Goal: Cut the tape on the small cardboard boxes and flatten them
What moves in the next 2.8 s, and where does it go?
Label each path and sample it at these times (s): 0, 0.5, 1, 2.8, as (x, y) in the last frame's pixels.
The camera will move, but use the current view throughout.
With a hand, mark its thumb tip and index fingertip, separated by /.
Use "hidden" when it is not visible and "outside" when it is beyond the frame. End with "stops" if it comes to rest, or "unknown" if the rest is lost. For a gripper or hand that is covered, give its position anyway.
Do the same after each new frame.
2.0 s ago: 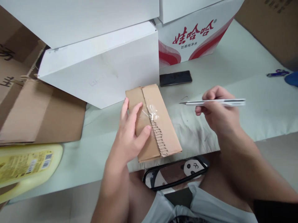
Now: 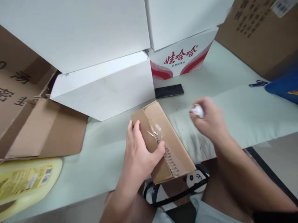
small brown cardboard box with taped zipper seam: (163, 141) (158, 145) (156, 143) (134, 124)
white utility knife: (197, 111) (180, 117) (188, 119) (188, 119)
left hand: (160, 139)/(139, 121) (143, 143)/(135, 118) (141, 144)/(138, 119) (119, 123)/(120, 123)
right hand: (192, 114)/(192, 111) (176, 120)/(172, 113) (164, 174)/(158, 163) (167, 139)/(169, 120)

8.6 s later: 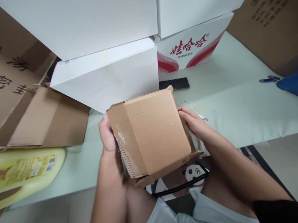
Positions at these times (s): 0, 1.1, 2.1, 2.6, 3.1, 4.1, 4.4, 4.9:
small brown cardboard box with taped zipper seam: (151, 135) (153, 133) (153, 134) (141, 123) (144, 123) (141, 113) (141, 118) (142, 118)
right hand: (176, 111)/(173, 115) (176, 112)/(176, 118) (176, 112)/(175, 117) (179, 111)/(175, 113) (179, 121)/(173, 116) (181, 132)/(177, 123) (177, 131)/(175, 126) (183, 120)/(180, 118)

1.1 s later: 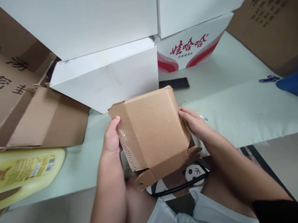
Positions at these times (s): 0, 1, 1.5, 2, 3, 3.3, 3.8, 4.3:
small brown cardboard box with taped zipper seam: (153, 133) (153, 134) (141, 123) (144, 123) (141, 113) (141, 118) (142, 118) (137, 112)
left hand: (120, 115)/(123, 117) (125, 115)/(128, 114) (107, 115)/(107, 114) (110, 114)/(112, 114) (114, 116)/(115, 113) (115, 116)/(115, 114) (111, 115)/(110, 113) (111, 116)/(107, 112)
right hand: (176, 112)/(176, 117) (176, 112)/(175, 116) (179, 110)/(175, 113) (179, 120)/(173, 116) (181, 131)/(177, 123) (177, 131)/(175, 126) (183, 120)/(180, 118) (187, 113)/(180, 105)

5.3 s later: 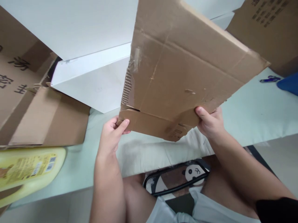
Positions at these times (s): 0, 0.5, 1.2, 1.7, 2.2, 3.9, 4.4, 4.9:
small brown cardboard box with taped zipper seam: (179, 74) (170, 92) (141, 108) (133, 104) (153, 120) (275, 17) (239, 21) (239, 21)
left hand: (130, 119)/(128, 118) (126, 122)/(122, 114) (114, 123)/(115, 115) (115, 122)/(94, 106) (129, 125)/(123, 113) (159, 137)/(149, 137) (157, 137)/(147, 138) (144, 143)/(130, 145)
right hand: (195, 107)/(193, 95) (190, 111)/(187, 105) (183, 119)/(175, 118) (178, 117)/(171, 118) (180, 117)/(173, 116) (253, 45)/(255, 46) (237, 58)/(240, 61) (198, 72)/(203, 76)

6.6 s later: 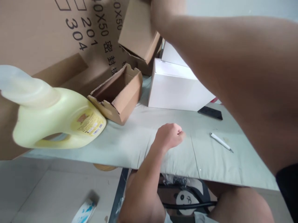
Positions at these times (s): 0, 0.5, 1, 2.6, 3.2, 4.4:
white utility knife: (221, 142) (221, 142) hidden (240, 126) (248, 136) (252, 140)
narrow open-ended brown cardboard box: hidden hidden (221, 116) (211, 136) (214, 137) (215, 141)
left hand: (179, 135)/(173, 135) (178, 127)/(173, 132) (185, 115)/(183, 118) (205, 118)/(204, 112) (201, 115)/(199, 112) (209, 120)/(202, 117)

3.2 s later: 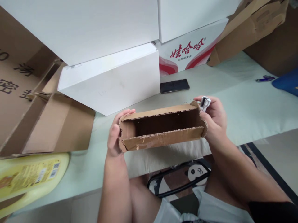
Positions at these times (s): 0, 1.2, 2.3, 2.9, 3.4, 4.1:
left hand: (111, 124)/(126, 112) (119, 127)/(123, 121) (117, 125)/(129, 118) (116, 123)/(129, 116) stops
right hand: (194, 109)/(197, 104) (197, 111)/(198, 110) (197, 112)/(200, 112) (195, 110)/(198, 112) stops

